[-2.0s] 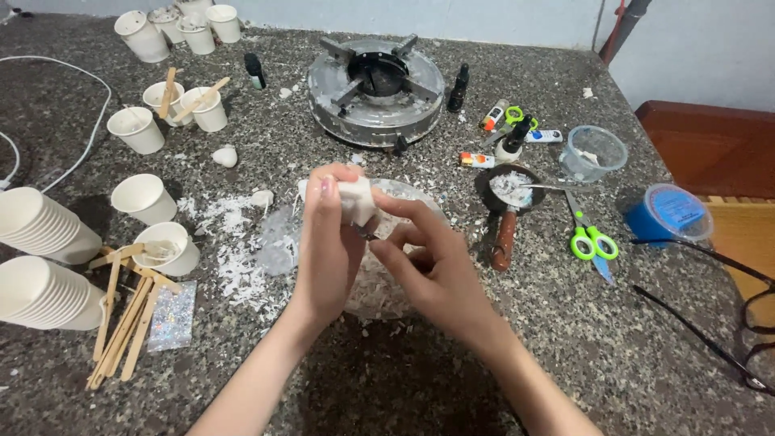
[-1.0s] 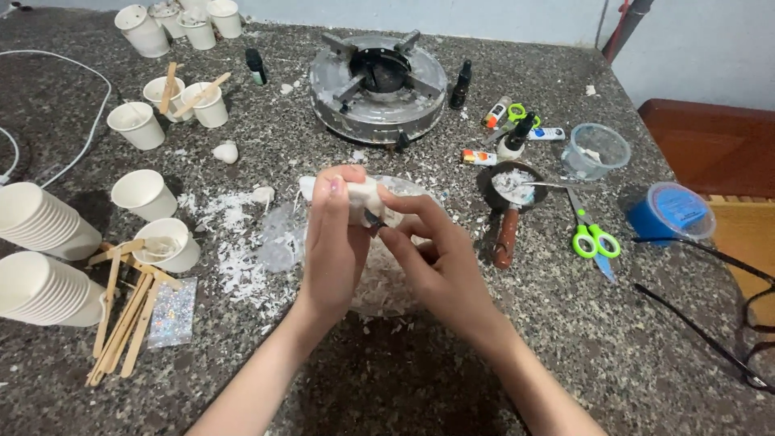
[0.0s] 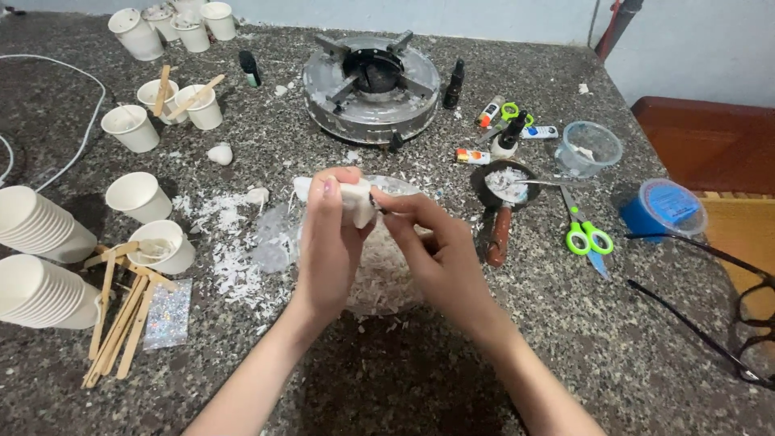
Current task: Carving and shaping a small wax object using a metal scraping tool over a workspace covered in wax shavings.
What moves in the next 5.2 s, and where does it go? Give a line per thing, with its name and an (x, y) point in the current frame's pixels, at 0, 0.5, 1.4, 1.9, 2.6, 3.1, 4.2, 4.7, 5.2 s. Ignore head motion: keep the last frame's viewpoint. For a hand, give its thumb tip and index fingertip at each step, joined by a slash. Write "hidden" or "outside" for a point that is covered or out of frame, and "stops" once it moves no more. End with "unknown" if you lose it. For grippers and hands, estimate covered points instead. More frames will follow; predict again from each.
metal carving knife: (380, 208) (381, 209) (366, 229) (365, 231) (376, 207) (380, 206) (369, 235) (371, 234) (382, 218)
left hand: (324, 184)/(357, 184) (326, 186)/(361, 189) (322, 179)/(354, 182) (324, 180)/(359, 183) (323, 180)/(358, 181) (327, 188)/(356, 187) (324, 182)/(356, 182) (328, 184)/(363, 185) (337, 186)/(370, 193)
right hand: (385, 220)/(370, 202) (388, 221)/(377, 203) (373, 238)/(367, 204) (373, 239)/(367, 203) (389, 219)/(373, 205) (389, 218)/(374, 201) (376, 245)/(368, 206) (374, 242)/(366, 206) (387, 226)/(377, 205)

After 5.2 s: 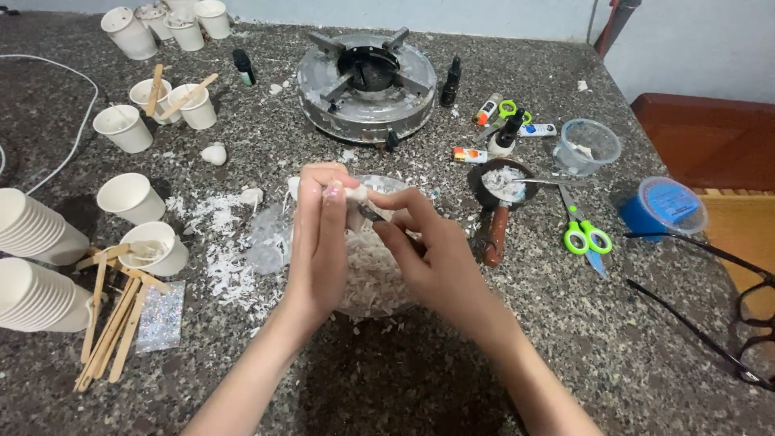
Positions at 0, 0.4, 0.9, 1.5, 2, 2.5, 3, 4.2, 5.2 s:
small white wax block: (355, 203) (353, 204) (348, 201) (349, 202) (347, 204) (348, 203) (348, 203) (333, 184) (342, 199)
metal carving knife: (375, 218) (373, 219) (366, 228) (364, 230) (360, 235) (362, 233) (368, 223) (415, 218) (364, 225)
left hand: (328, 186)/(363, 193) (324, 182)/(362, 190) (317, 182)/(351, 185) (317, 186)/(348, 190) (314, 187)/(343, 186) (316, 185)/(348, 182) (321, 191)/(349, 192) (291, 161)/(346, 143) (306, 168)/(373, 196)
right hand: (380, 226)/(369, 205) (382, 225)/(371, 208) (378, 230)/(367, 209) (373, 237)/(361, 206) (376, 230)/(361, 202) (371, 242)/(356, 204) (372, 236)/(363, 210) (409, 190)/(378, 209) (369, 231)/(361, 217)

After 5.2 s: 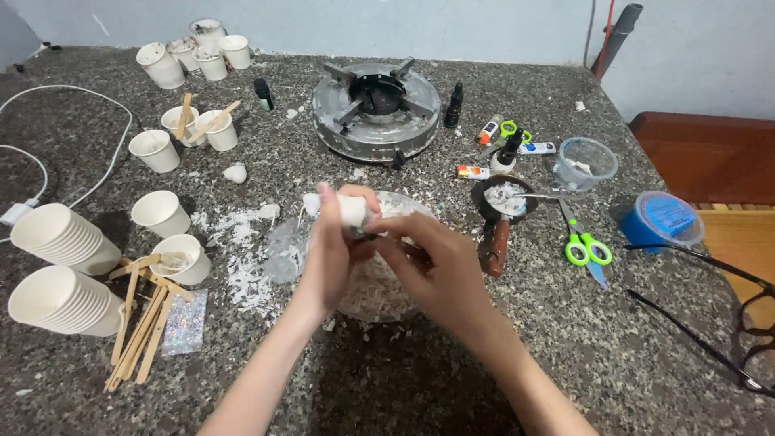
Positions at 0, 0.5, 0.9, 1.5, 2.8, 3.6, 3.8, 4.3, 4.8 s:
small white wax block: (352, 213) (351, 224) (354, 220) (352, 219) (379, 202) stops
metal carving knife: (373, 236) (372, 231) (366, 241) (365, 242) (395, 213) (398, 210) (401, 206) (391, 216) (389, 216)
left hand: (321, 185)/(381, 210) (308, 198)/(375, 236) (308, 203)/(386, 232) (312, 201)/(381, 231) (379, 204)/(374, 183) (380, 207)/(372, 186) (377, 207)/(372, 188) (376, 207)/(367, 190) (369, 205)/(361, 189)
right hand: (377, 242)/(370, 229) (383, 235)/(372, 235) (375, 246)/(367, 248) (373, 245)/(367, 240) (400, 220)/(395, 196) (400, 217)/(395, 207) (405, 215)/(399, 214) (395, 226)/(394, 208) (397, 228)/(393, 200)

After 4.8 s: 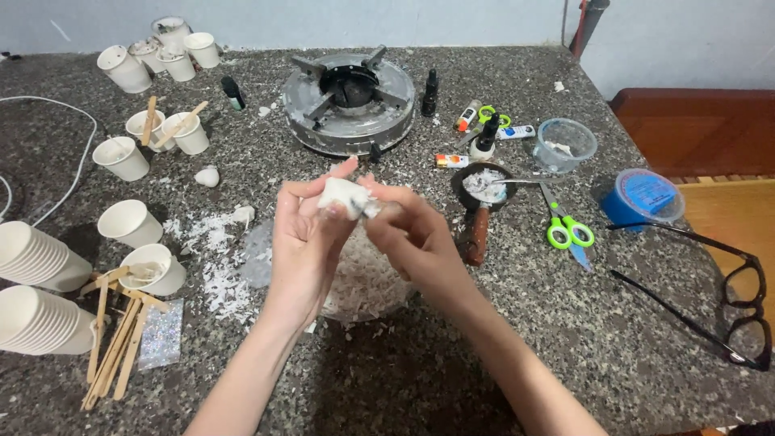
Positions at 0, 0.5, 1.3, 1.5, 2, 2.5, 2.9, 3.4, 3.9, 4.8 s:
metal carving knife: (362, 212) (364, 212) (370, 204) (356, 218) (356, 222) (357, 221) (368, 213) (374, 201) (357, 223) (355, 225)
left hand: (339, 202)/(330, 186) (347, 209)/(329, 191) (327, 197)/(318, 167) (332, 201)/(325, 165) (335, 205)/(328, 170) (337, 205)/(329, 171) (342, 210)/(330, 173) (345, 210)/(333, 174) (335, 207)/(325, 172) (336, 206)/(324, 172)
right hand: (371, 224)/(365, 195) (373, 223)/(368, 203) (381, 209)/(371, 203) (364, 226)/(362, 176) (365, 228)/(360, 179) (366, 229)/(360, 183) (370, 222)/(366, 198) (377, 209)/(369, 202) (368, 233)/(360, 185) (366, 234)/(359, 195)

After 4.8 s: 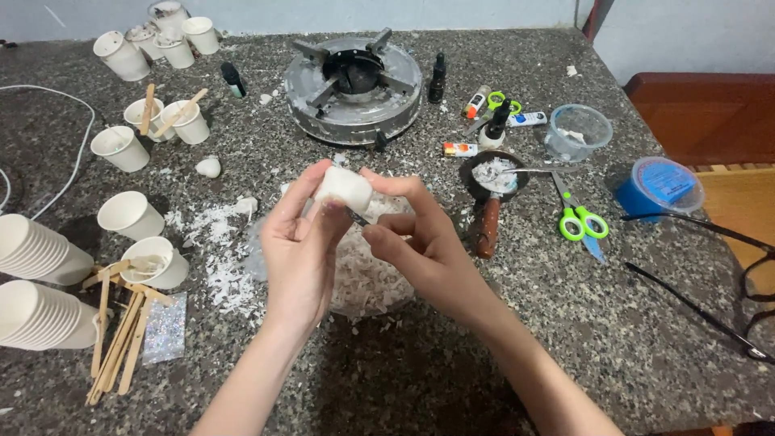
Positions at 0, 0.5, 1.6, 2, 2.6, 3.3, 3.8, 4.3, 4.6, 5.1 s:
small white wax block: (345, 190) (344, 191) (346, 193) (343, 188) (345, 181) (362, 200) (359, 198) (360, 198) (334, 176) (321, 200)
metal carving knife: (360, 219) (360, 220) (367, 214) (375, 196) (375, 192) (383, 189) (383, 190) (384, 193) (411, 228) (341, 220)
left hand: (340, 199)/(326, 163) (337, 198)/(326, 164) (337, 204)/(327, 168) (338, 197)/(329, 160) (340, 195)/(328, 164) (365, 212)/(345, 174) (367, 211)/(344, 172) (367, 212)/(347, 171) (318, 185)/(320, 151) (287, 191)/(309, 182)
right hand: (372, 229)/(364, 188) (368, 229)/(362, 185) (373, 213)/(365, 193) (387, 205)/(362, 189) (386, 203)/(370, 168) (392, 202)/(380, 184) (394, 203)/(378, 189) (397, 202)/(377, 185) (406, 188)/(375, 168) (354, 234)/(344, 217)

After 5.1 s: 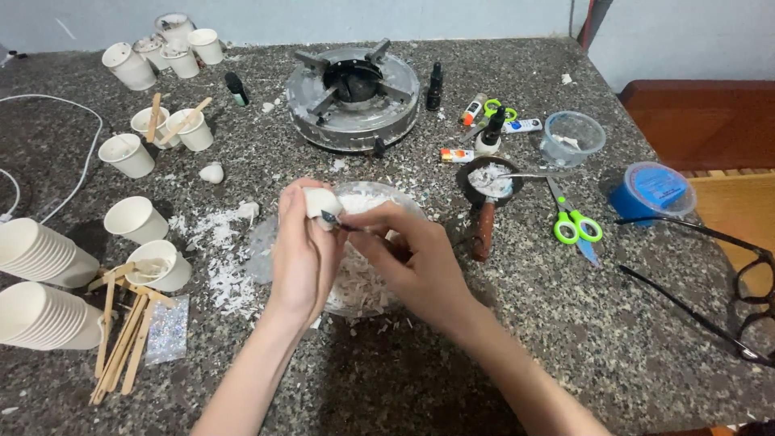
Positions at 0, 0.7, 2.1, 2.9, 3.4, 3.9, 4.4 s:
small white wax block: (321, 205) (323, 211) (334, 221) (331, 220) (296, 197) (309, 178) (313, 193)
metal carving knife: (339, 223) (338, 221) (366, 205) (360, 211) (358, 203) (362, 202) (369, 202)
left hand: (288, 195)/(310, 187) (299, 202)/(317, 192) (309, 201)/(340, 199) (305, 205)/(324, 197) (324, 188)/(301, 176) (321, 181)/(315, 161) (280, 177)/(333, 167)
right hand: (352, 237)/(342, 220) (353, 228)/(346, 237) (378, 208)/(369, 218) (374, 217)/(365, 220) (369, 220)/(366, 211) (375, 211)/(371, 207) (388, 212)/(372, 198)

